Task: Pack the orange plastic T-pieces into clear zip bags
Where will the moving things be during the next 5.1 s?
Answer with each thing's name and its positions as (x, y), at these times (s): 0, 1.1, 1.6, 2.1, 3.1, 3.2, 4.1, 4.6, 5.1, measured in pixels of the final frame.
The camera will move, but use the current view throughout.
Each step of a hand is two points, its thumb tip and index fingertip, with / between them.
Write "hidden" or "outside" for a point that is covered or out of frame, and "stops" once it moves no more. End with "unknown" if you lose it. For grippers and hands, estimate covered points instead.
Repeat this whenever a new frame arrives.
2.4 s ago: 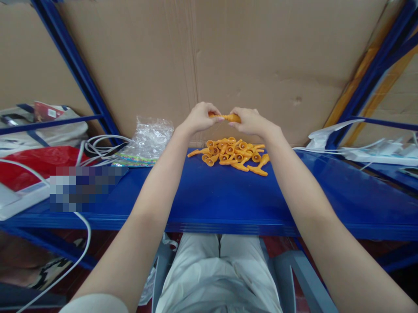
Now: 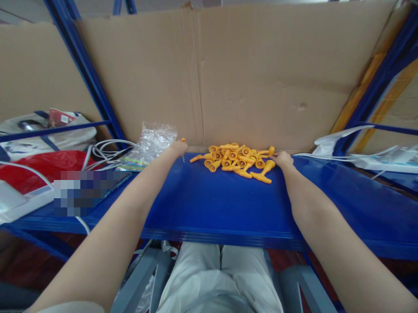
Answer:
orange T-handle corkscrew: (183, 143) (184, 152) stops
orange T-handle corkscrew: (197, 158) (197, 158) (197, 158) (197, 158) (217, 108) (217, 109) (219, 123) stops
orange plastic corkscrew sleeve: (208, 156) (208, 156) (208, 156) (208, 156) (232, 97) (232, 105) (235, 122) stops
left hand: (182, 152)/(184, 153) (182, 161)/(185, 157) unknown
right hand: (270, 157)/(272, 155) (274, 158)/(272, 156) (274, 159)/(272, 156) (277, 156)/(275, 156) (256, 73)/(251, 79) (245, 80)/(243, 92) (235, 122)/(240, 118) (238, 114)/(241, 115) (237, 122)/(240, 114)

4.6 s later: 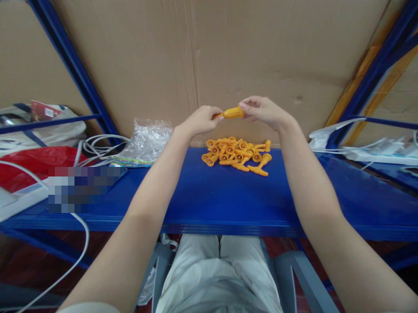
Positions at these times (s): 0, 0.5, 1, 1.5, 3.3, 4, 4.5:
orange T-handle corkscrew: (217, 116) (217, 116) (217, 117) (213, 121) (193, 147) stops
orange plastic corkscrew sleeve: (234, 113) (234, 114) (236, 116) (248, 118) (274, 146) (274, 146) hidden
left hand: (220, 118)/(223, 118) (222, 118)/(223, 117) (223, 119)/(223, 119) (217, 124)/(215, 125) unknown
right hand: (235, 107)/(239, 109) (235, 115)/(238, 107) (230, 122)/(230, 115) (242, 123)/(243, 118) (275, 151)/(272, 148) (283, 138)/(282, 136) (238, 145)/(240, 146)

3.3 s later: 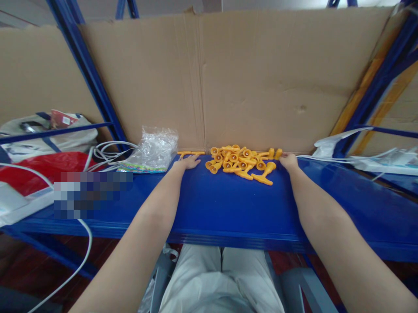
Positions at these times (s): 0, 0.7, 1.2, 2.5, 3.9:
orange T-handle corkscrew with sleeve: (245, 152) (245, 152) (245, 151) (234, 133) (235, 133)
right hand: (279, 159)/(276, 156) (287, 146)/(286, 144) (242, 153)/(244, 153) (233, 120)/(238, 129) (233, 138)/(232, 135)

